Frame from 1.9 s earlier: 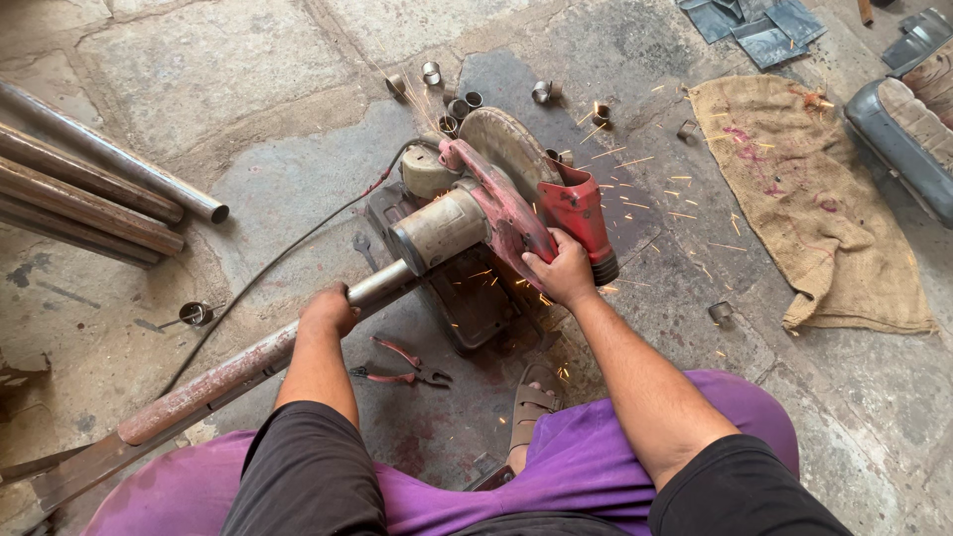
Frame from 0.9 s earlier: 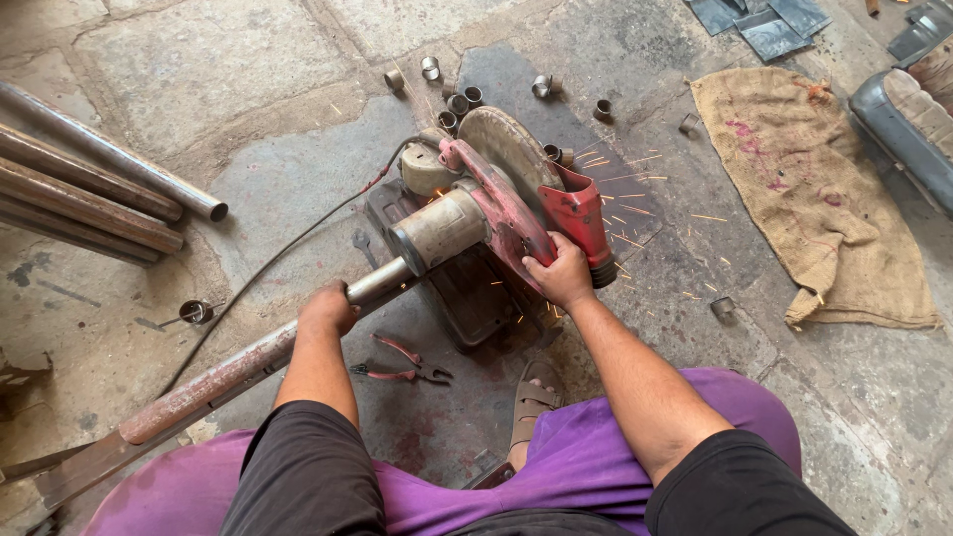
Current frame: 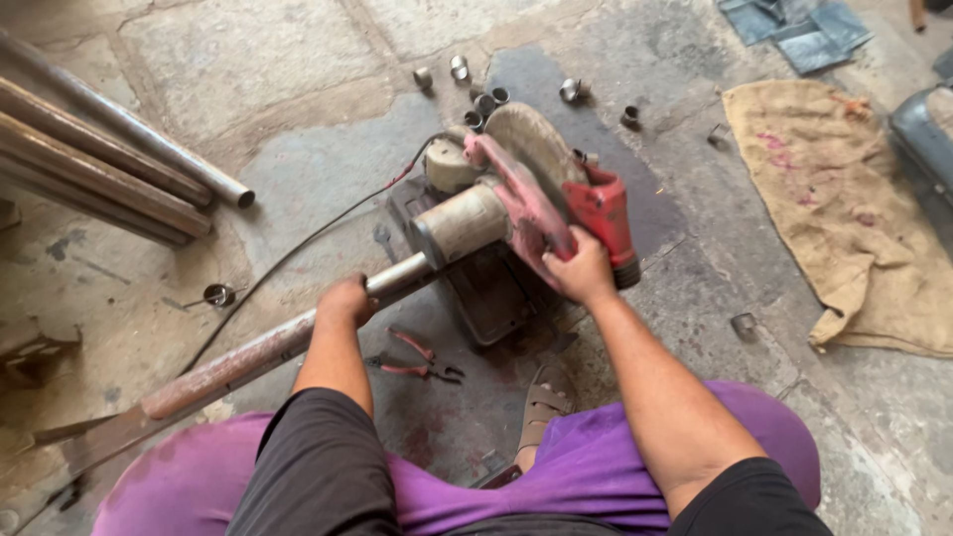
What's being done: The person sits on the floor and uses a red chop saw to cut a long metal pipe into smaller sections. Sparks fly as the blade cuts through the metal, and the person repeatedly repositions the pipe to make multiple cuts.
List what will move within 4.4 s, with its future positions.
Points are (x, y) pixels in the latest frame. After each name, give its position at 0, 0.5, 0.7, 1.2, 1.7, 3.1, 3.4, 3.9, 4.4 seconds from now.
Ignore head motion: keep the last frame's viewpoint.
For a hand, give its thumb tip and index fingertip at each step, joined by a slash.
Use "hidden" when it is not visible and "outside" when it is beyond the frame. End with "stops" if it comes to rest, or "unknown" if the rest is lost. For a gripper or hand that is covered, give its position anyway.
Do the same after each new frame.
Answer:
red chop saw: (517, 208) (516, 178) (514, 179) (513, 178) (514, 177) (512, 190) (510, 193) stops
left hand: (375, 303)/(363, 285) (368, 318)/(364, 280) (364, 308)/(361, 286) (362, 313)/(349, 286) (359, 316)/(346, 285) (362, 311)/(350, 300) (360, 309)/(349, 297) stops
right hand: (543, 254)/(557, 235) (532, 194)/(549, 186) (533, 194)/(550, 185) (531, 194)/(547, 186) (531, 192)/(547, 187) (533, 206)/(550, 199) (534, 214)/(552, 204) (533, 225)/(549, 214) (532, 225)/(548, 213)

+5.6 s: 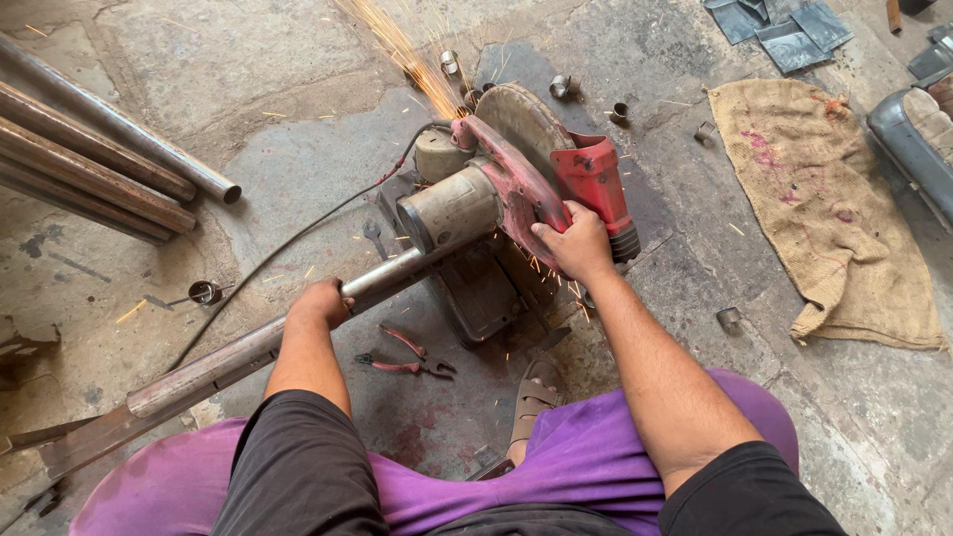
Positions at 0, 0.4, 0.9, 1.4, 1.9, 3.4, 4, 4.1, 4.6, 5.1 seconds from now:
red chop saw: (509, 197) (509, 198) (509, 200) (509, 201) (510, 203) (497, 148) (509, 142) stops
long rusty metal pipe: (325, 304) (324, 304) (324, 304) (323, 303) (323, 302) (340, 306) (387, 286) (373, 291) (351, 289) (360, 276)
left hand: (351, 303)/(341, 292) (352, 303)/(341, 293) (351, 302)/(340, 291) (349, 301)/(340, 292) (349, 300)/(339, 290) (357, 320)/(344, 293) (382, 309)/(374, 285) (381, 310)/(373, 285) (353, 303)/(339, 273) (365, 295)/(360, 265)
right hand: (534, 227)/(548, 214) (534, 229)/(548, 218) (536, 231)/(549, 218) (537, 236)/(549, 223) (538, 240)/(549, 227) (517, 116)/(529, 116) (519, 109)/(532, 112) stops

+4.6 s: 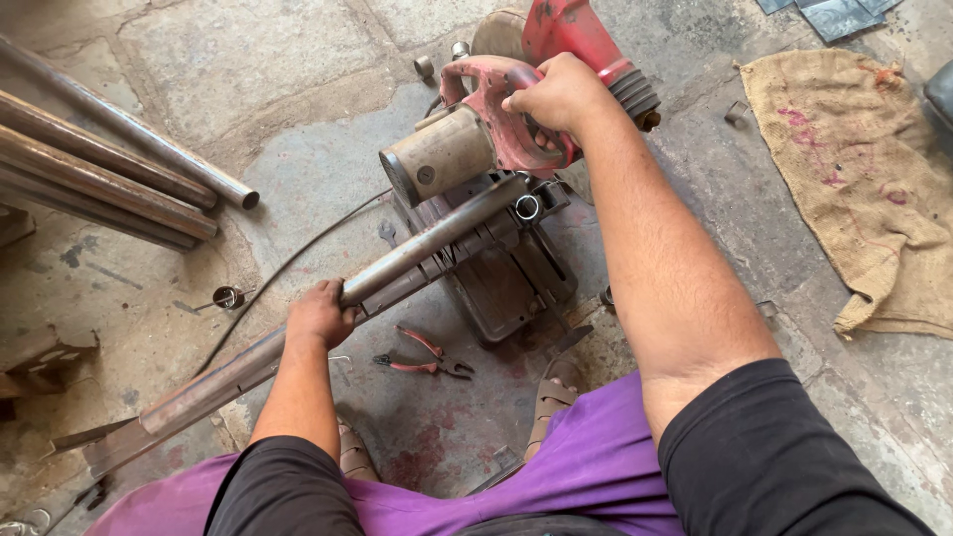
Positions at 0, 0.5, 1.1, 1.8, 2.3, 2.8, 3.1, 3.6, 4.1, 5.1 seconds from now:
red chop saw: (500, 143) (501, 144) (498, 144) (488, 146) (487, 151) (489, 157) (501, 174) (499, 176) (491, 149) (490, 148)
left hand: (354, 310)/(339, 280) (364, 303)/(359, 272) (358, 315)/(348, 280) (371, 310)/(357, 290) (370, 310)/(358, 289) (372, 312)/(360, 290) (372, 312)/(359, 292) (374, 310)/(358, 282) (529, 283)/(495, 254) (581, 309)/(574, 302)
right hand: (508, 108)/(521, 109) (508, 108)/(520, 109) (505, 110)/(517, 111) (498, 115)/(510, 112) (500, 125)/(510, 120) (508, 143)/(520, 130) (525, 181)/(539, 168) (524, 185)/(535, 171) (504, 138)/(519, 120) (503, 142)/(512, 132)

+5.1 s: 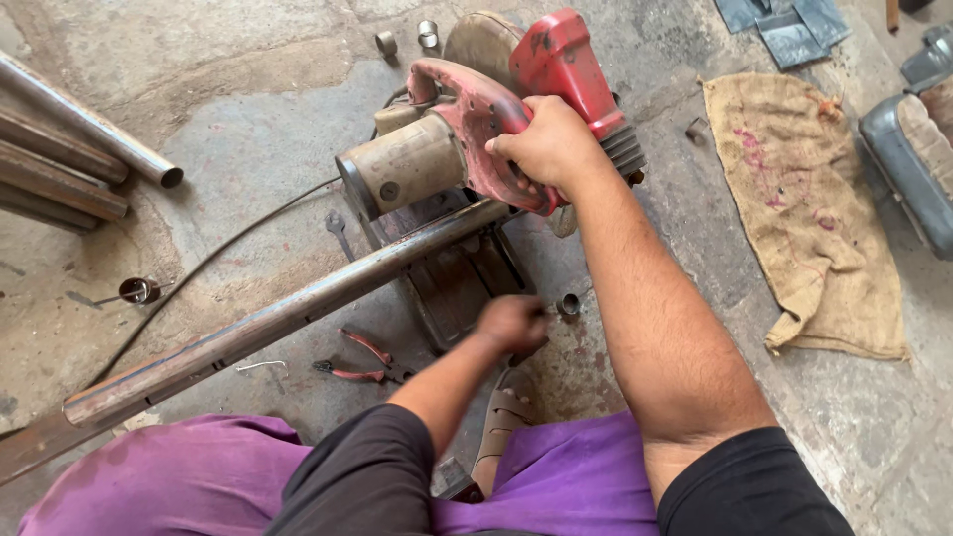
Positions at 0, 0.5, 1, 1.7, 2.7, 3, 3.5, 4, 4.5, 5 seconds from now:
red chop saw: (476, 152) (480, 158) (480, 164) (485, 195) (483, 207) stops
long rusty metal pipe: (293, 308) (298, 314) (289, 315) (277, 322) stops
left hand: (550, 320)/(543, 312) (321, 320)/(306, 276) (307, 321)/(283, 292) (307, 321)/(284, 293) (304, 323)/(279, 294) (305, 320)/(281, 292) (311, 317)/(287, 289) (295, 319)/(289, 289) stops
right hand: (491, 148)/(501, 137) (493, 147)/(504, 138) (495, 149)/(505, 139) (511, 216)/(532, 200) (509, 239)/(527, 221) stops

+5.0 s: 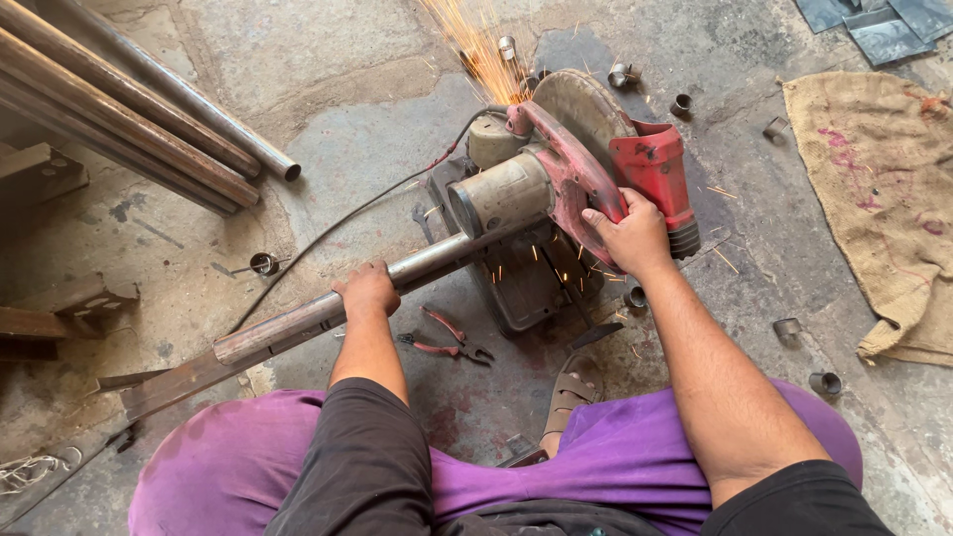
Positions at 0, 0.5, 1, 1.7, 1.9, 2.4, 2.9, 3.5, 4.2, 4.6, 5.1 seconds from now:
right hand: (585, 213)/(604, 200) (587, 214)/(603, 202) (583, 215)/(602, 200) (583, 217)/(600, 203) (583, 218)/(600, 203) (581, 221)/(598, 205) (583, 228)/(597, 211) (583, 233)/(597, 216) (583, 238)/(598, 221) stops

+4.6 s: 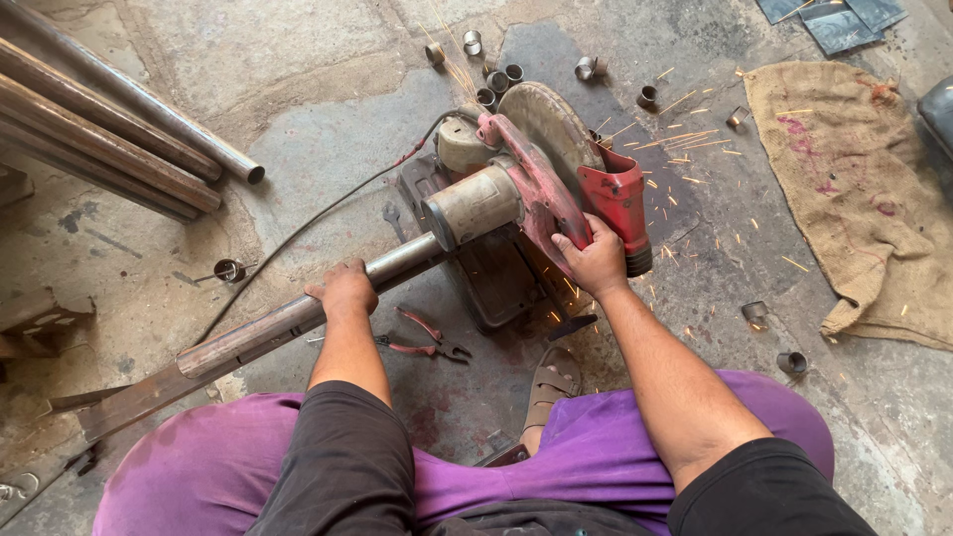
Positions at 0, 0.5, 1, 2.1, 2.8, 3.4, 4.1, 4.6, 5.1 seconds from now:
red chop saw: (535, 199) (534, 201) (535, 202) (529, 166) stops
left hand: (357, 295)/(359, 267) (358, 296)/(360, 268) (358, 297)/(360, 268) (373, 292)/(355, 265) (366, 293)/(350, 262) (381, 300)/(360, 265) stops
right hand: (555, 237)/(570, 217) (555, 240)/(570, 221) (554, 243)/(571, 225) (549, 180)/(566, 170) stops

